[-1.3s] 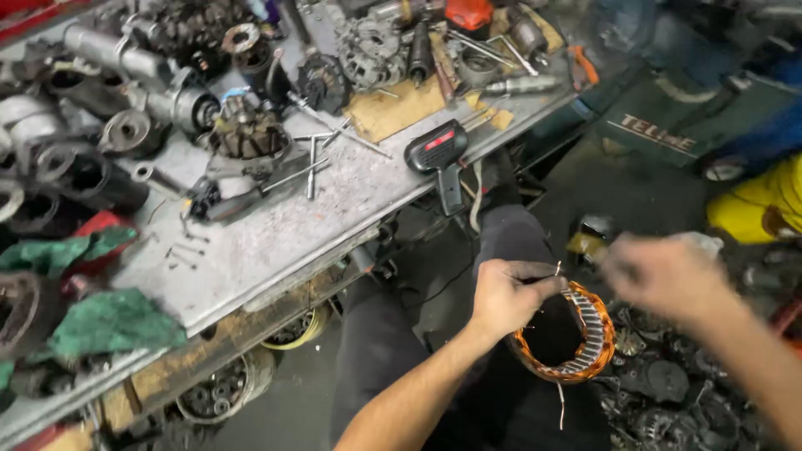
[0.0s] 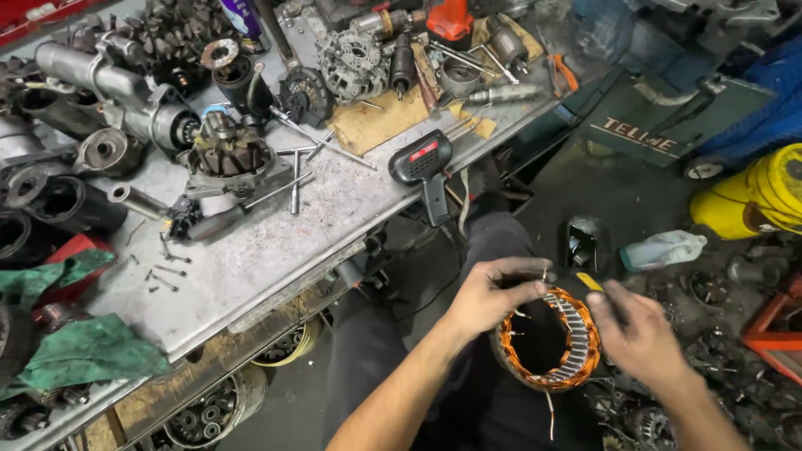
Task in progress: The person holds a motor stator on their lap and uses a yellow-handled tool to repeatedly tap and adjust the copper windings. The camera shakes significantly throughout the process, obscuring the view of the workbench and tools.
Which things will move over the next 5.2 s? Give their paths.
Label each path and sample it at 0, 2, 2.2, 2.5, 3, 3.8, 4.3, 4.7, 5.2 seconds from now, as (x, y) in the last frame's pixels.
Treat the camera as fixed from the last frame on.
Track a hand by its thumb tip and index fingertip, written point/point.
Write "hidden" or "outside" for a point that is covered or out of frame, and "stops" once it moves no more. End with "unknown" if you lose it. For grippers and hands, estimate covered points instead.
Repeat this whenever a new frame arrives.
copper-wound stator ring: (548, 338) hidden (506, 286) (522, 309) (536, 300) (531, 290) (534, 293) (532, 300) (535, 299)
yellow blade tool: (595, 288) hidden (545, 252) (558, 256) (527, 247) (544, 239) (542, 242) (556, 224) (539, 247)

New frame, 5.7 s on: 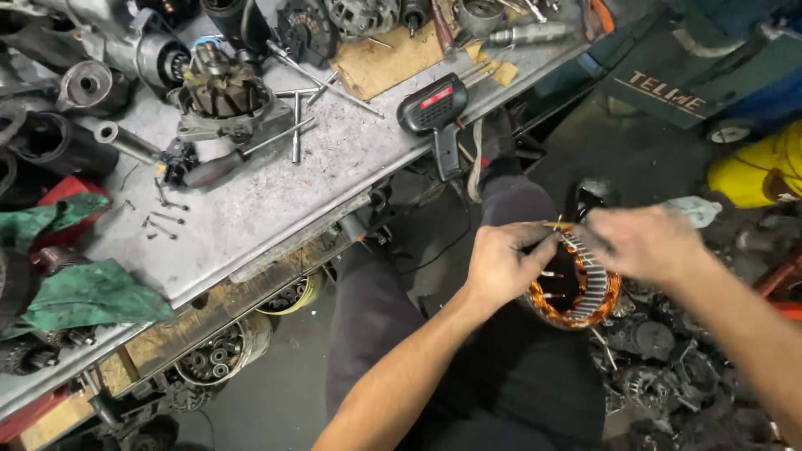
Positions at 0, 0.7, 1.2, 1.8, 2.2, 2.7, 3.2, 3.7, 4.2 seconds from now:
yellow blade tool: (568, 227) (575, 223) (561, 226) (619, 170) (572, 225) (566, 239) (562, 232) (562, 232) (564, 209)
left hand: (547, 239)/(550, 229) (550, 241)/(552, 230) (550, 242)/(552, 234) (551, 246)/(552, 234) (550, 247)/(552, 239) (549, 249)/(546, 235) (545, 254)/(543, 243) stops
right hand: (599, 227)/(616, 222) (599, 215)/(633, 223) (588, 219)/(620, 225) (624, 220)/(614, 201) (589, 226)/(617, 230) (597, 231)/(620, 232) (590, 233)/(608, 227) (591, 234)/(611, 226) (593, 216)/(621, 219)

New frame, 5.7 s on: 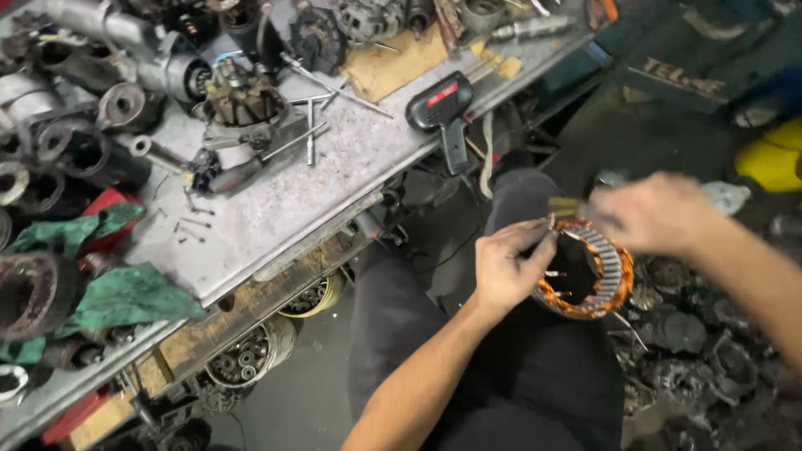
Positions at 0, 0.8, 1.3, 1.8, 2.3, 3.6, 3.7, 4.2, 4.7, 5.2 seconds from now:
copper-wound stator ring: (583, 268) (580, 273) (585, 273) (580, 283) (549, 301) (534, 301) (539, 299) (539, 293) (538, 294) (536, 287)
yellow blade tool: (570, 207) (586, 227) (661, 210) (654, 253) (669, 288) (562, 243) (555, 241) (558, 230) (563, 196) (565, 197)
left hand: (548, 241)/(546, 230) (567, 247)/(561, 233) (557, 250)/(555, 238) (552, 251)/(559, 240) (527, 257)/(531, 247) (534, 258)/(541, 252) (536, 257)/(543, 251) (535, 251)/(541, 246) (537, 254)/(543, 248) (538, 246)/(543, 240)
right hand: (597, 213)/(612, 200) (610, 230)/(640, 229) (672, 220)/(689, 213) (629, 275)/(627, 273) (622, 315)/(643, 327) (570, 224)/(604, 224) (573, 218)/(606, 217) (567, 223)/(603, 221) (583, 203)/(616, 201) (582, 205)/(609, 201)

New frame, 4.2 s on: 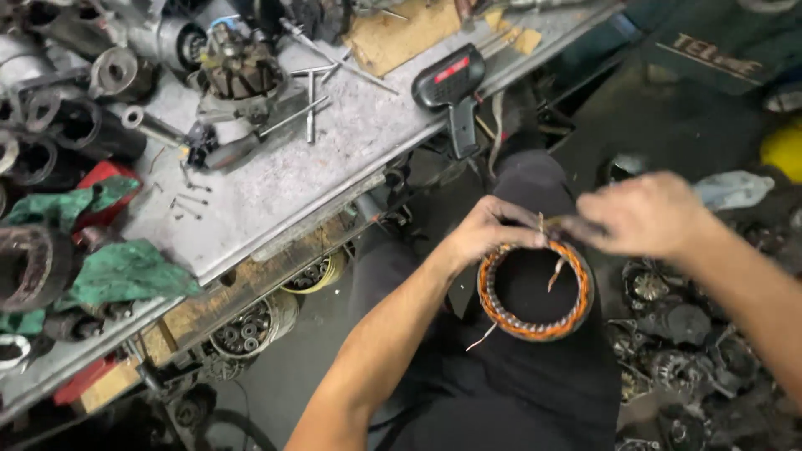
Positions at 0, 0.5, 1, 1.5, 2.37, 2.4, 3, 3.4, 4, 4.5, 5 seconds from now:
yellow blade tool: (560, 223) (569, 188) (570, 188) (578, 194) (569, 213) (576, 196) (598, 183) (634, 197) (618, 263) (559, 231) (569, 193)
right hand: (570, 216)/(609, 216) (589, 196)/(625, 196) (588, 198)/(617, 194) (599, 201)/(633, 200) (593, 212)/(623, 213) (599, 199)/(629, 203) (601, 203)/(629, 208) (642, 211)/(661, 208) (610, 284)/(605, 267) (580, 228)/(600, 235) (591, 196)/(617, 202)

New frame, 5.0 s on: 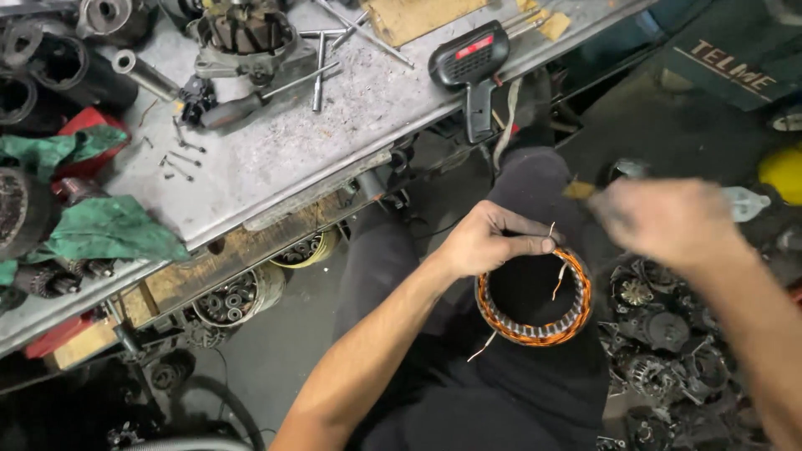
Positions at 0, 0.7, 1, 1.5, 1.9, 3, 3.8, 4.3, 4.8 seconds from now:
copper-wound stator ring: (534, 293) (527, 289) (535, 293) (545, 296) (541, 293) (549, 274) (561, 250) (550, 254) (552, 248)
yellow blade tool: (584, 192) (561, 210) (586, 206) (607, 201) (579, 215) (625, 263) (625, 251) hidden hidden
left hand: (545, 248)/(555, 236) (542, 245)/(548, 233) (551, 247)/(554, 237) (557, 246)/(557, 238) (553, 247)/(555, 241) (613, 206)/(594, 189) unknown
right hand: (606, 198)/(632, 207) (582, 208)/(617, 222) (595, 217)/(631, 227) (614, 218)/(641, 232) (598, 216)/(622, 221) (588, 281)/(600, 284) (601, 266)/(614, 253) (587, 272)/(584, 258) (599, 267)/(600, 254)

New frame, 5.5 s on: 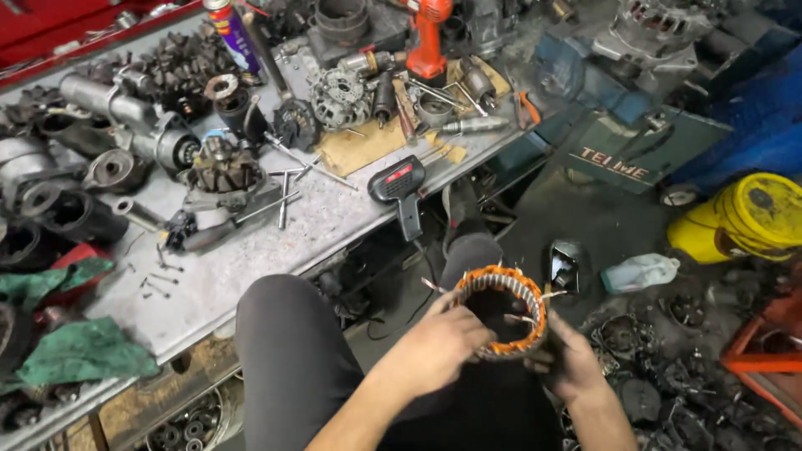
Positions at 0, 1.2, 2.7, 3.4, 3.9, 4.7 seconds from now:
copper-wound stator ring: (500, 312) (475, 305) (470, 277) (469, 279) (468, 276) (477, 278)
yellow blade tool: hidden (541, 291) (573, 259) (568, 236) (562, 242) (553, 267)
left hand: (473, 359)/(487, 341) (496, 265)/(511, 246) (519, 262)/(507, 275) (518, 267)/(507, 275) (520, 268)/(510, 276) (527, 289)/(521, 264)
right hand: (552, 316)/(530, 316) (539, 301)/(521, 311) (584, 282)/(579, 265) (571, 272)/(582, 265) (579, 259)/(599, 266) (571, 292)/(588, 297)

